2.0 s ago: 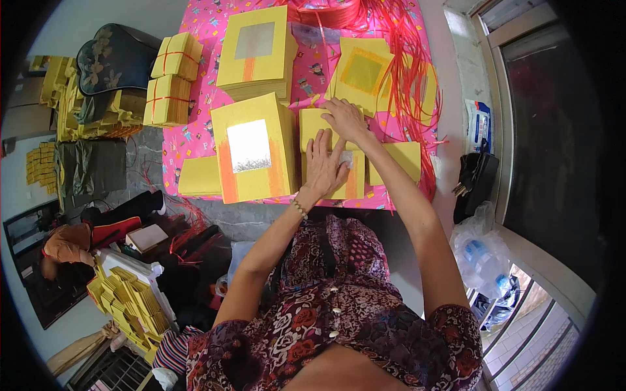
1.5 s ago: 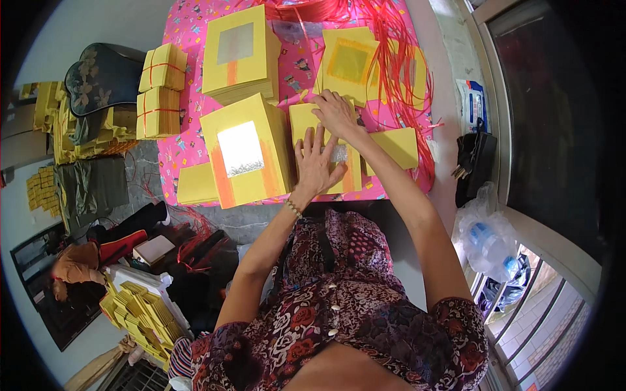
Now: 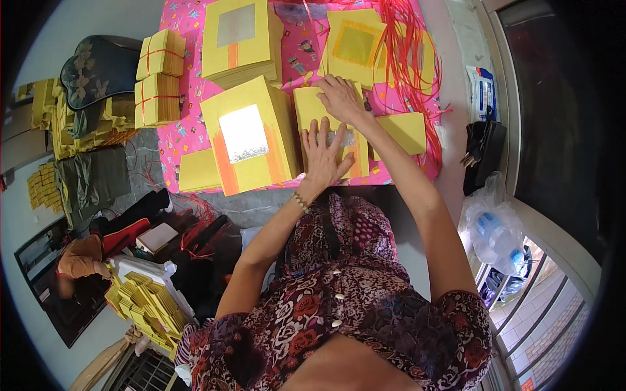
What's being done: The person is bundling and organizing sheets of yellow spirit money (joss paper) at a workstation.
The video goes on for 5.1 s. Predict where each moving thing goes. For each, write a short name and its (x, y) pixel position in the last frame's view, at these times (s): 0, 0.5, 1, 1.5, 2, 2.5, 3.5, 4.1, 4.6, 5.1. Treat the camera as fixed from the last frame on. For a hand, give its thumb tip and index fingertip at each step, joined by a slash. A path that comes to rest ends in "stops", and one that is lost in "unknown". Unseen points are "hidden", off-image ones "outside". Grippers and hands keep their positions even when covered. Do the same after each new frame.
yellow joss paper sheet with silver foil: (328, 108) (328, 108) (328, 107) (327, 108) (326, 108) (324, 107) (340, 108) (358, 133) (348, 123) (363, 131)
left hand: (353, 155)/(344, 125) (352, 157)/(344, 126) (349, 156)/(334, 126) (342, 157)/(328, 128) (340, 157)/(319, 127) (335, 154)/(318, 125) (329, 129)/(333, 129) (336, 131)/(333, 124) (338, 123)/(338, 114) (355, 128)/(352, 111)
right hand: (321, 97)/(318, 86) (356, 121)/(366, 115) (355, 120)/(365, 116) (355, 121)/(365, 117) (337, 154)/(333, 124) (339, 142)/(336, 119) (368, 122)/(370, 112) (384, 131)/(381, 123) (364, 142)/(358, 140) (393, 122)/(386, 126)

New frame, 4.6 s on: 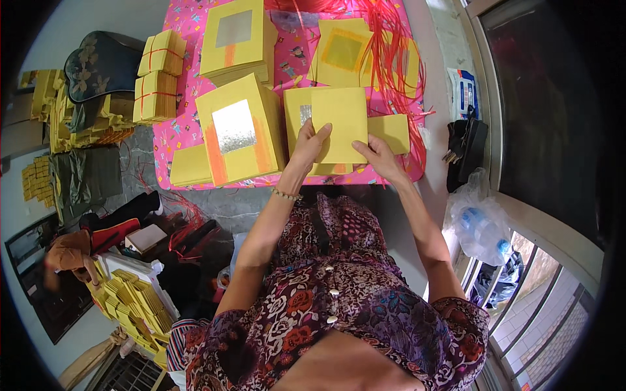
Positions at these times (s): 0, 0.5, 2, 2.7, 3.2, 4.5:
yellow joss paper sheet with silver foil: (339, 124) (358, 132) (381, 137) stops
yellow joss paper sheet with silver foil: (301, 122) (301, 122) (301, 122) (301, 122) (301, 122) (315, 127)
left hand: (330, 124)/(330, 116) (346, 129)/(344, 113) (357, 131)/(361, 115) (357, 131)/(363, 116) (361, 135)/(364, 120) (320, 173)/(318, 167)
right hand: (354, 142)/(348, 141) (383, 124)/(376, 128) (387, 151)/(387, 153) (386, 154)/(402, 141) (380, 155)/(388, 136) (348, 167)/(350, 163)

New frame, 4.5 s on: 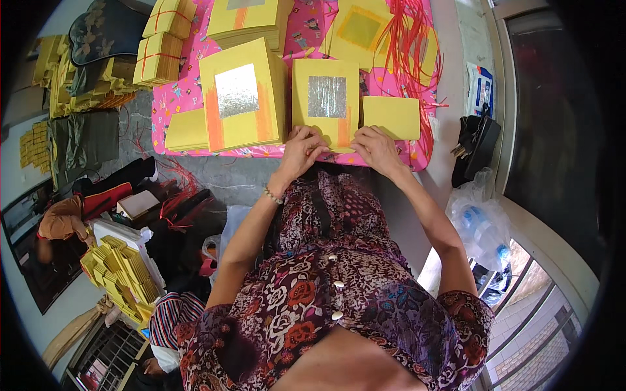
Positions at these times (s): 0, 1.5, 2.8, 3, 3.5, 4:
yellow joss paper sheet with silver foil: (326, 102) (327, 102) (328, 80) stops
right hand: (354, 148)/(357, 144) (351, 147)/(355, 142) (333, 66)/(333, 56) (328, 67)/(327, 60) stops

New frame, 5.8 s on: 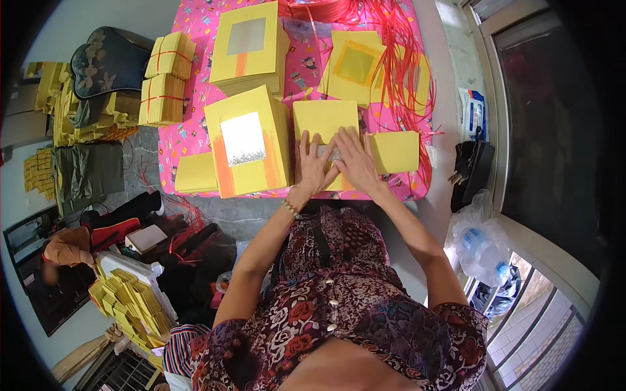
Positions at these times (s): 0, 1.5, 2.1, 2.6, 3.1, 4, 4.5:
yellow joss paper sheet with silver foil: (326, 122) (326, 123) (325, 119) (371, 137) (387, 151) stops
left hand: (338, 166)/(336, 139) (331, 168)/(310, 137) (307, 132)/(306, 135) (351, 153)/(344, 144) (369, 166)/(359, 155) (371, 170)/(355, 151) (349, 192)/(355, 178)
right hand: (338, 161)/(338, 134) (332, 167)/(329, 143) (341, 142)/(338, 131) (391, 146)/(398, 133) (406, 156)/(413, 147) (390, 160)/(399, 146) (397, 158)/(404, 145)

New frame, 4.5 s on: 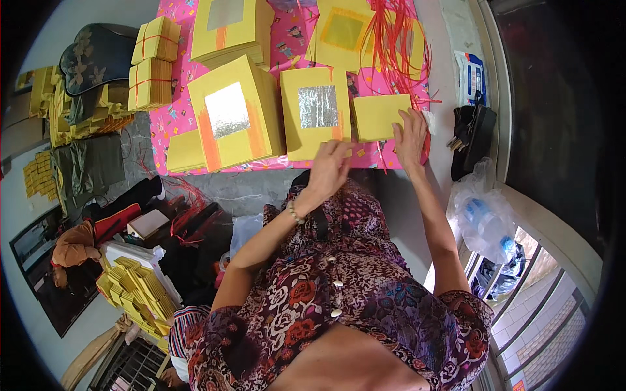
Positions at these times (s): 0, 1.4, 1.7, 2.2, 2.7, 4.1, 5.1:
yellow joss paper sheet with silver foil: (316, 111) (314, 113) (315, 110) (310, 107) (309, 85) stops
left hand: (346, 161)/(351, 146) (322, 154)/(321, 150) (323, 153)/(320, 150) (333, 157)/(337, 139) (339, 127)/(333, 95) (340, 126)/(327, 97) (338, 132)/(319, 102)
right hand: (395, 125)/(402, 111) (349, 150)/(352, 147) (348, 148)/(353, 145) (348, 113)/(356, 113) (341, 69)/(347, 70) (313, 77)/(309, 68) (316, 79)/(312, 71)

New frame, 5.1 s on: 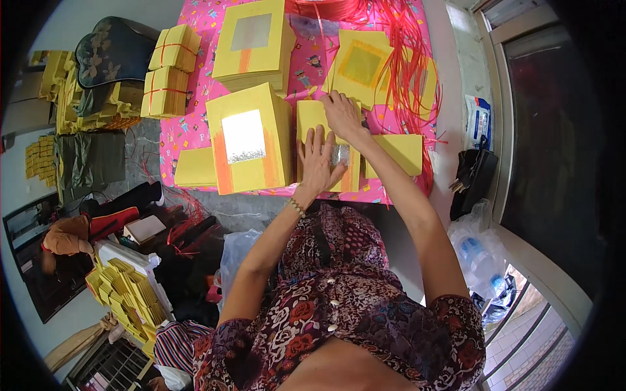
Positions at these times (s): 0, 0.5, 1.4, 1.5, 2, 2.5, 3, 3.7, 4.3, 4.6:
yellow joss paper sheet with silver foil: (326, 122) (326, 122) (328, 123) (329, 122) (329, 123) (328, 122) (327, 119) (385, 146) (387, 150) (387, 151)
left hand: (345, 163)/(330, 133) (344, 166)/(331, 134) (335, 166)/(327, 139) (335, 167)/(326, 139) (332, 167)/(320, 141) (330, 167)/(312, 141) (321, 146)/(296, 138) (370, 161)/(363, 149) (374, 167)/(361, 155) (373, 170)/(361, 157)
right hand: (328, 109)/(325, 101) (343, 126)/(336, 106) (341, 168)/(341, 140) (341, 167)/(341, 139) (338, 169)/(334, 143) (337, 168)/(333, 143) (345, 145)/(342, 131) (409, 154)/(414, 142) stops

